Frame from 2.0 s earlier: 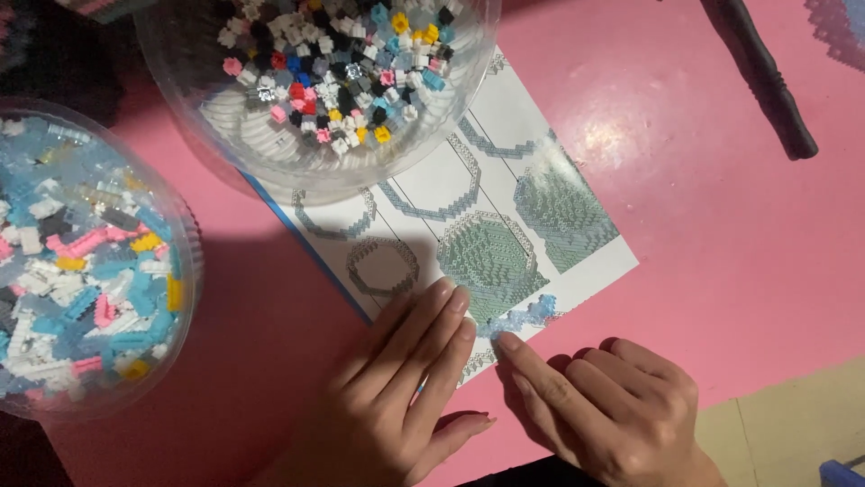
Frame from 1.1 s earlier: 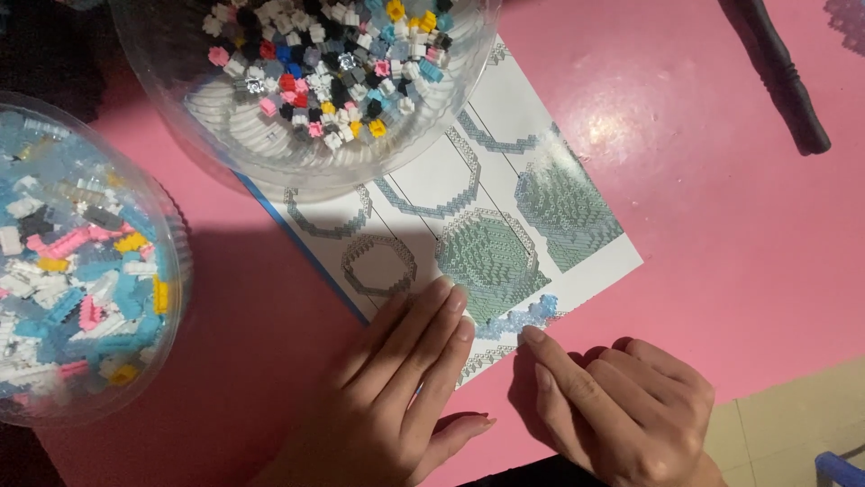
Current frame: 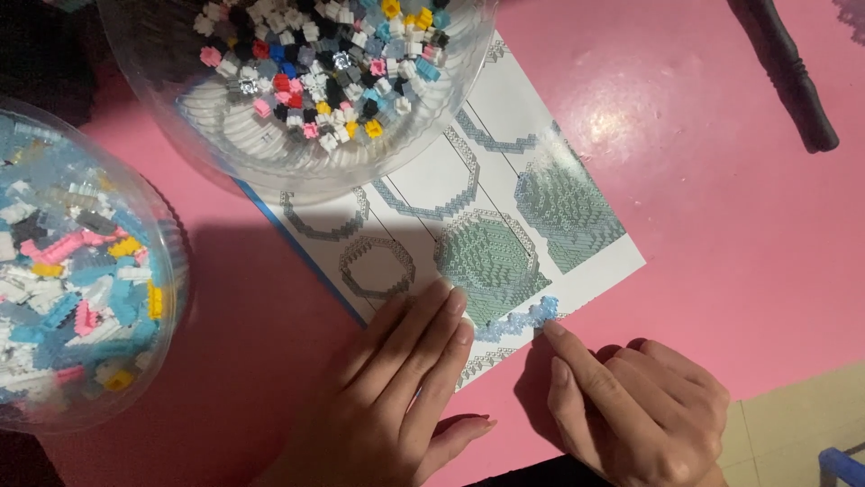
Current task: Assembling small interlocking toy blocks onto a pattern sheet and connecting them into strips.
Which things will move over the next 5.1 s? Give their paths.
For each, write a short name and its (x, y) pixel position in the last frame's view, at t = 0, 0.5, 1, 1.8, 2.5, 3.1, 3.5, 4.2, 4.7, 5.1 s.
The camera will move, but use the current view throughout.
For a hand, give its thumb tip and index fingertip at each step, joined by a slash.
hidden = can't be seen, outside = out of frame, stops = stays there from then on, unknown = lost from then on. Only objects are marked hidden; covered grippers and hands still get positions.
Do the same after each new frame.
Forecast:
light blue zigzag block strip: (518, 321) (518, 321) (518, 321) (518, 321) (508, 345) (495, 345) (490, 331) stops
translucent blue long block: hidden hidden hidden hidden hidden hidden hidden hidden outside (300, 314)
left hand: (505, 415)/(467, 322) (505, 417)/(465, 325) (502, 419)/(464, 326) (497, 412)/(461, 324) (476, 386)/(449, 335) (462, 378)/(442, 366) (416, 395)/(454, 385) (420, 388)/(433, 388) (407, 392)/(415, 404) (393, 400)/(420, 386)
right hand: (567, 345)/(550, 325) (553, 334)/(539, 317) (572, 351)/(555, 324) (575, 406)/(558, 378) (586, 420)/(570, 391) (585, 423)/(577, 406) (523, 459)/(530, 428) (19, 201)/(58, 174) outside (333, 325)/(322, 303)

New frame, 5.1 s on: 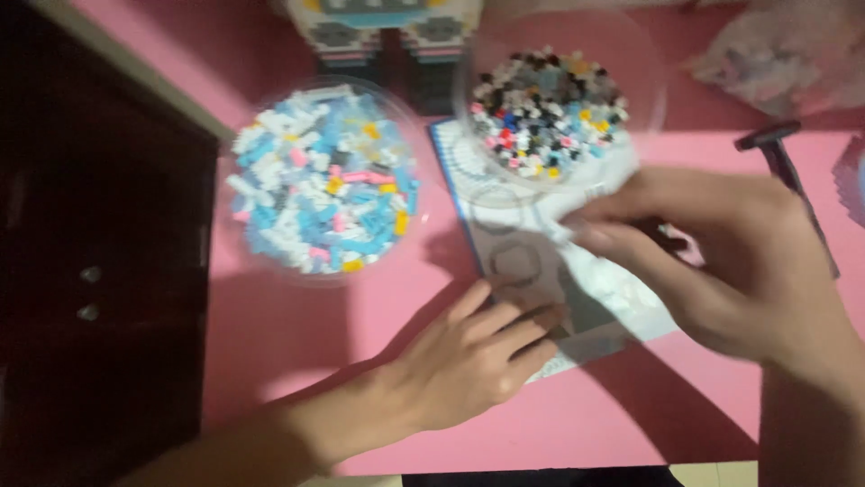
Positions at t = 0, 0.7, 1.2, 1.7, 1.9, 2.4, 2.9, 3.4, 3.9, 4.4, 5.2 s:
light blue zigzag block strip: (584, 333) (584, 333) (587, 328) (601, 322) (596, 329) (584, 330) stops
translucent blue long block: (560, 230) (663, 309) (658, 322) (655, 324) (657, 323) (652, 335) (596, 396) (597, 394) (614, 386) (625, 389) (642, 376)
left hand: (532, 339)/(550, 338) (566, 308)/(566, 308) (570, 402)/(587, 308) (597, 393)/(600, 315) (589, 421)/(590, 326) (575, 393)/(573, 294) (572, 389)/(571, 289) (576, 377)/(566, 289) (573, 378)/(566, 289) (581, 372)/(567, 289) (575, 377)/(565, 290)
right hand: (584, 235)/(573, 228) (675, 312)/(670, 294) (650, 329)/(666, 312) (646, 344)/(667, 313) (653, 333)/(667, 313) (646, 345)/(666, 330) (592, 391)/(585, 370) (597, 388)/(594, 367) (610, 382)/(601, 359) (624, 387)/(612, 366) (643, 374)/(625, 357)

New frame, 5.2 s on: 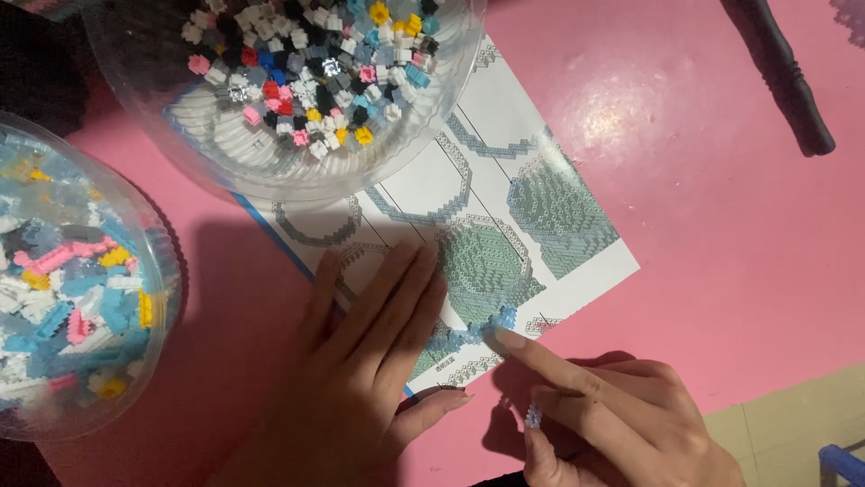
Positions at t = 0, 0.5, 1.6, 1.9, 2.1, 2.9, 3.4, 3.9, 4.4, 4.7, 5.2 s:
translucent blue long block: (532, 417) (544, 408) (554, 313) (554, 310) (551, 310) (522, 311) (525, 306) (523, 308) (518, 307) stops
left hand: (479, 387)/(441, 282) (477, 393)/(442, 281) (490, 480)/(501, 318) (496, 481)/(503, 323) (497, 475)/(504, 321) (496, 464)/(505, 320) (502, 454)/(505, 320) (507, 449)/(505, 318) (503, 444)/(512, 319) (507, 447)/(514, 322) (509, 452)/(505, 323)
right hand: (525, 428)/(517, 377) (531, 418)/(538, 385) (545, 336)/(568, 294) (550, 324)/(563, 296) (541, 341)/(562, 291) (522, 331)/(532, 288) (524, 328)/(533, 284) (520, 335)/(535, 295) (498, 321)/(550, 313) (514, 307)/(561, 329) (531, 346)/(533, 315)

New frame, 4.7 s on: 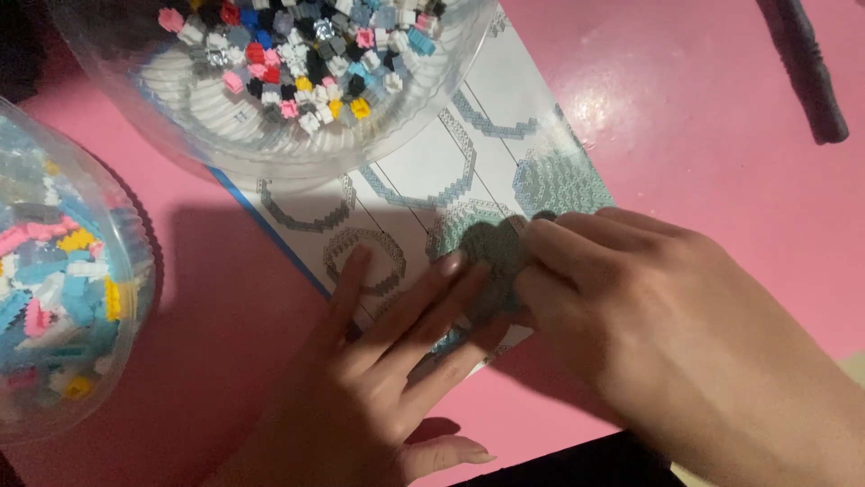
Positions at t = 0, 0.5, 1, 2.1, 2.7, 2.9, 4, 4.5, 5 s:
tiny translucent blue block: hidden hidden hidden hidden hidden outside (524, 308) stops
left hand: (501, 448)/(511, 320) (504, 454)/(502, 321) (498, 455)/(499, 324) (482, 463)/(508, 326) (481, 476)/(496, 319) (482, 472)/(494, 321) (484, 454)/(482, 320) (501, 454)/(487, 323) (499, 452)/(493, 324)
right hand: (512, 304)/(561, 328) (527, 343)/(531, 312) (533, 340)/(527, 316) outside outside outside (545, 326)/(536, 299) (536, 306)/(533, 281) (523, 307)/(530, 288)

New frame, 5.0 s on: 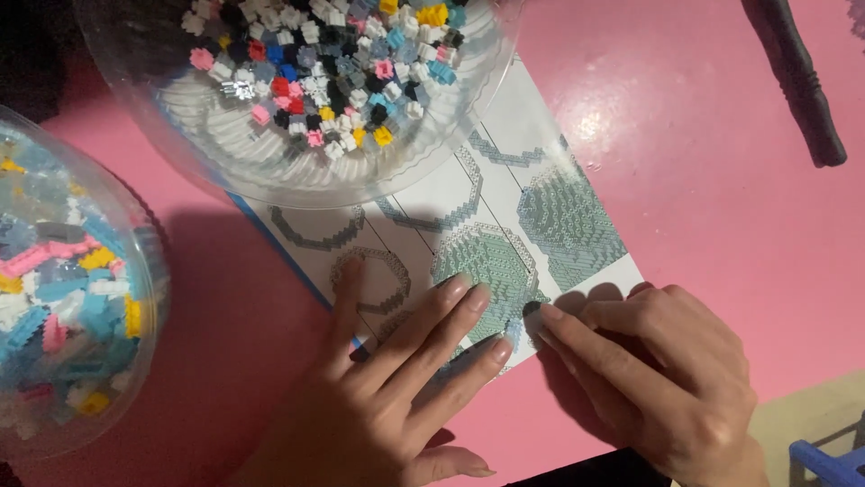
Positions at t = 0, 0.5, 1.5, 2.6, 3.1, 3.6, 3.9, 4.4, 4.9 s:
light blue zigzag block strip: (470, 354) (470, 354) (470, 354) (470, 354) (470, 354) (470, 354) (470, 354) (455, 361) (438, 368)
white long block: hidden hidden hidden hidden hidden hidden hidden (39, 284) (604, 267)
left hand: (506, 471)/(503, 343) (502, 466)/(505, 342) (502, 462)/(502, 336) (485, 434)/(505, 344) (495, 450)/(500, 348) (483, 402)/(467, 370) (462, 413)/(465, 382) (431, 420)/(410, 402) (400, 400)/(400, 393)
right hand: (534, 328)/(542, 310) (534, 354)/(549, 301) (546, 352)/(543, 318) (535, 348)/(543, 327) (552, 350)/(523, 326) (514, 371)/(517, 310) (194, 365)/(203, 293) (59, 293)/(93, 273) (634, 295)/(606, 252)

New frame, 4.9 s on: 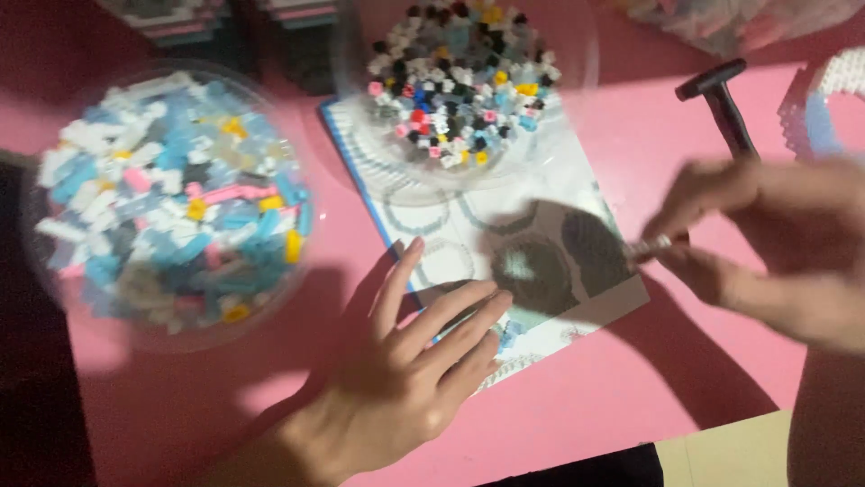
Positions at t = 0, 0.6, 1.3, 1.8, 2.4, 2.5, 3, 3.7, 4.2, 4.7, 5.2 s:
light blue zigzag block strip: (506, 337) (510, 328) (482, 303) (461, 284) (456, 286) (455, 285) (457, 288) (474, 320) (486, 340) (475, 342) (475, 342)
white long block: (647, 248) (588, 340) (551, 336) (534, 324) (527, 325) (526, 325) hidden hidden (531, 319) (515, 311) (515, 311)
left hand: (492, 340)/(486, 342) (506, 342)/(503, 310) (532, 410)/(531, 312) (530, 413)/(523, 292) (520, 413)/(522, 298) (522, 418)/(519, 297) (526, 411)/(514, 306) (528, 423)/(521, 317) (495, 343)/(524, 316) (504, 338)/(516, 316) (477, 344)/(492, 320)
right hand: (667, 265)/(650, 237) (600, 347)/(597, 336) (561, 350)/(558, 312) (556, 328)/(543, 308) (543, 330)/(532, 307) (541, 331)/(532, 305) (527, 324)/(538, 317) (525, 357)/(537, 322) unknown

